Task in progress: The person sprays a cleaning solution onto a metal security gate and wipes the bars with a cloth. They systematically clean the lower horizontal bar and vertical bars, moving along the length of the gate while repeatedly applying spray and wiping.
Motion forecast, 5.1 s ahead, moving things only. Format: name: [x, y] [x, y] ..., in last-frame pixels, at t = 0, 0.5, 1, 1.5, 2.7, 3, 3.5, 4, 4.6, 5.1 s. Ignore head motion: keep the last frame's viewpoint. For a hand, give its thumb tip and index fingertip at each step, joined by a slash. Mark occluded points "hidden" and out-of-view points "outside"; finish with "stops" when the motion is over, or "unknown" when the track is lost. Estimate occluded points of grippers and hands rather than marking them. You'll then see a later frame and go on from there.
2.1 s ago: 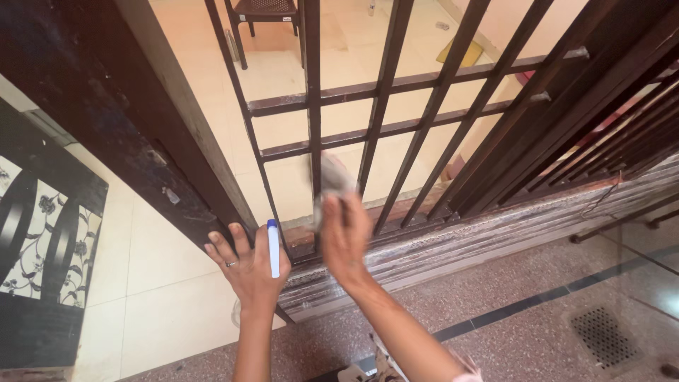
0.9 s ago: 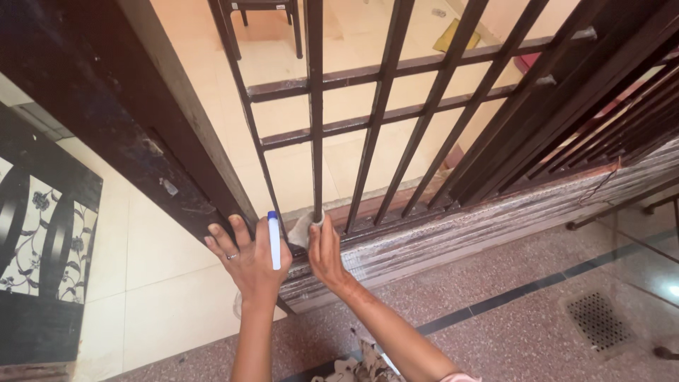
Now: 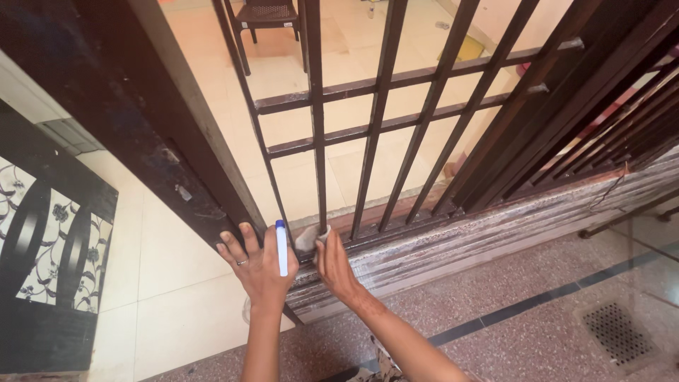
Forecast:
clear spray bottle with white and blue nozzle: [276, 265] [268, 278] [247, 287] [251, 282] [228, 323] [237, 325] [256, 341] [255, 340] [254, 352] [250, 354]
grey wiping cloth: [311, 238] [311, 226] [284, 213] [273, 164] [259, 226] [283, 271] [228, 138] [254, 234] [263, 249] [250, 215]
left hand: [279, 241]/[273, 229] [271, 258]/[266, 241] [249, 271]/[243, 250] [251, 269]/[245, 246] [222, 298]/[219, 271] [246, 295]/[244, 278] [263, 309]/[254, 295] [256, 312]/[253, 296] [253, 322]/[252, 303] [257, 330]/[256, 308]
right hand: [321, 242]/[324, 224] [326, 219]/[312, 215] [288, 229]/[288, 214] [284, 193]/[282, 179] [268, 241]/[226, 238] [291, 292]/[264, 281] [267, 191]/[244, 157] [274, 255]/[237, 246] [276, 258]/[245, 252] [264, 228]/[236, 223]

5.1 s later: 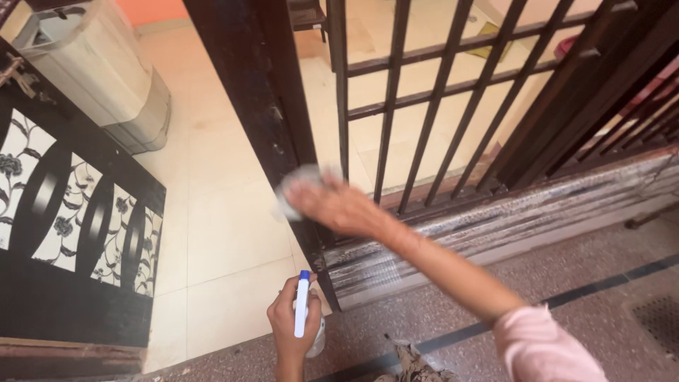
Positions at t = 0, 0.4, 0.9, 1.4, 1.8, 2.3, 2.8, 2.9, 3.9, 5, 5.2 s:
clear spray bottle with white and blue nozzle: [306, 316] [303, 318] [323, 314] [312, 307] [317, 299] [315, 289] [313, 285] [310, 282] [319, 232] [315, 240] [314, 237]
grey wiping cloth: [301, 189] [284, 164] [343, 252] [337, 186] [332, 184] [320, 160] [321, 162] [324, 180] [345, 244] [348, 221] [345, 218]
left hand: [310, 295]/[309, 275] [309, 298]/[307, 278] [329, 294]/[326, 275] [313, 277]/[311, 261] [322, 277]/[318, 259] [320, 268]/[319, 251] [317, 265]/[315, 248] [313, 260]/[310, 244] [328, 219]/[327, 200] [324, 206]/[331, 197] [321, 205]/[328, 194]
right hand: [313, 202]/[290, 195] [296, 178]/[265, 173] [355, 261]/[340, 258] [363, 204]/[352, 191] [336, 203]/[326, 188] [323, 184]/[313, 158] [329, 193]/[323, 170] [332, 215]/[326, 190] [341, 263]/[331, 241] [352, 244]/[342, 228] [354, 245]/[344, 225]

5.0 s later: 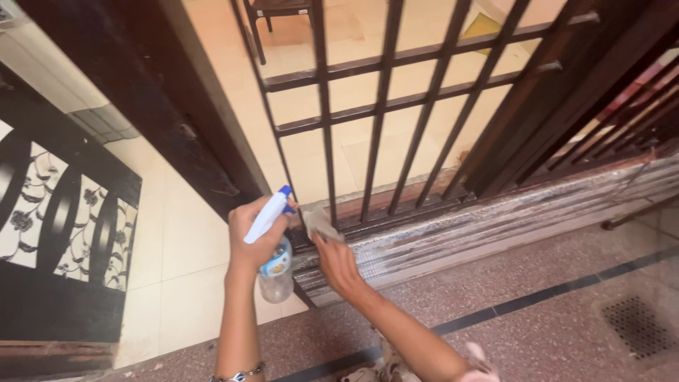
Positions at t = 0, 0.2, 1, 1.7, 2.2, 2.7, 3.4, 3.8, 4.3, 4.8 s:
clear spray bottle with white and blue nozzle: [273, 249] [272, 246] [273, 243] [274, 245] [275, 247] [320, 234] [321, 227] [325, 228] stops
grey wiping cloth: [319, 224] [316, 221] [337, 223] [319, 227] [318, 223] [398, 204] [352, 220] [347, 209] [352, 219] [348, 214]
left hand: [283, 214]/[292, 204] [280, 213]/[288, 201] [278, 212]/[287, 200] [280, 211]/[288, 200] [283, 209]/[289, 199] [330, 219]/[317, 184] [343, 209]/[344, 186] [340, 215]/[339, 191] [343, 211]/[337, 189] [341, 211]/[343, 187]
right hand: [324, 247]/[313, 231] [325, 249]/[314, 229] [329, 238]/[319, 228] [328, 253]/[317, 234] [327, 246]/[319, 236] [392, 226]/[387, 215] [352, 241]/[340, 221] [347, 230]/[337, 210] [350, 244]/[339, 216] [342, 230]/[333, 222]

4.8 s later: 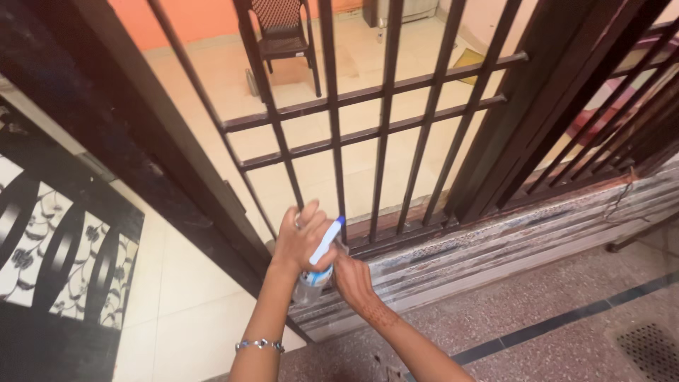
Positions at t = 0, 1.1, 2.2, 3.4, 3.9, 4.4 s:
clear spray bottle with white and blue nozzle: [318, 265] [338, 261] [323, 252] [327, 232] stops
grey wiping cloth: [342, 248] [361, 233] [366, 250] [350, 241] [418, 240] [372, 230]
left hand: [331, 247]/[332, 224] [346, 250]/[335, 225] [330, 233]/[323, 209] [313, 213]/[316, 192] stops
right hand: [337, 264]/[327, 257] [361, 262]/[352, 239] [367, 283]/[357, 259] [364, 267]/[349, 249] [420, 262]/[423, 254] [375, 246]/[367, 231]

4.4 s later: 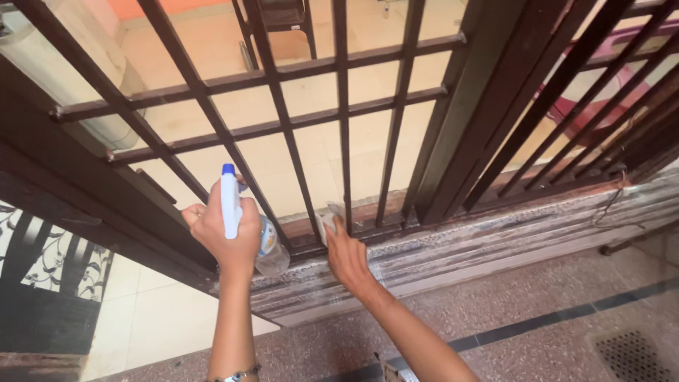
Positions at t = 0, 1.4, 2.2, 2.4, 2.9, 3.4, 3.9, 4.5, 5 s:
grey wiping cloth: [330, 221] [368, 224] [366, 213] [368, 211] [364, 219] [391, 220] [393, 209] [393, 211] [563, 36]
right hand: [331, 238]/[325, 221] [366, 246]/[362, 220] [367, 243]/[359, 217] [367, 237]/[361, 213] [360, 241]/[358, 223] [396, 240]/[388, 220] [390, 241]/[388, 217] [390, 229]/[394, 215] [531, 91]/[565, 50]

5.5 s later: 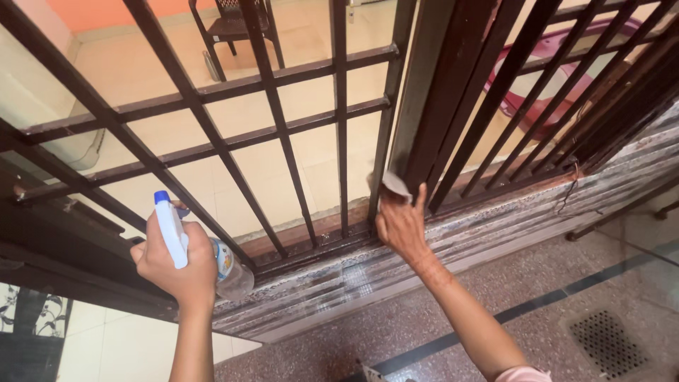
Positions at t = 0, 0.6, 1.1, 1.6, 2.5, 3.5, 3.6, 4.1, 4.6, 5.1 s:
clear spray bottle with white and blue nozzle: [204, 249] [203, 251] [206, 248] [199, 247] [205, 248] [208, 261] [208, 272] [312, 339] [281, 346] [241, 353]
grey wiping cloth: [392, 187] [384, 221] [383, 221] [384, 219] [350, 246] [276, 265] [312, 246] [363, 241] [359, 236] [304, 250]
left hand: [184, 229]/[182, 210] [183, 229]/[179, 208] [188, 225]/[181, 206] [185, 223]/[179, 203] [189, 224]/[186, 206] [208, 235]/[192, 213] [213, 245]/[197, 222] [326, 300]/[315, 292] [267, 301]/[266, 307] [229, 321]/[220, 314]
right hand: [382, 210]/[376, 183] [377, 253]/[381, 222] [371, 254]/[380, 219] [374, 251]/[379, 216] [345, 270]/[334, 249] [268, 296]/[251, 279] [307, 279]/[296, 257] [361, 255]/[353, 238] [354, 251]/[349, 234] [301, 274]/[289, 264]

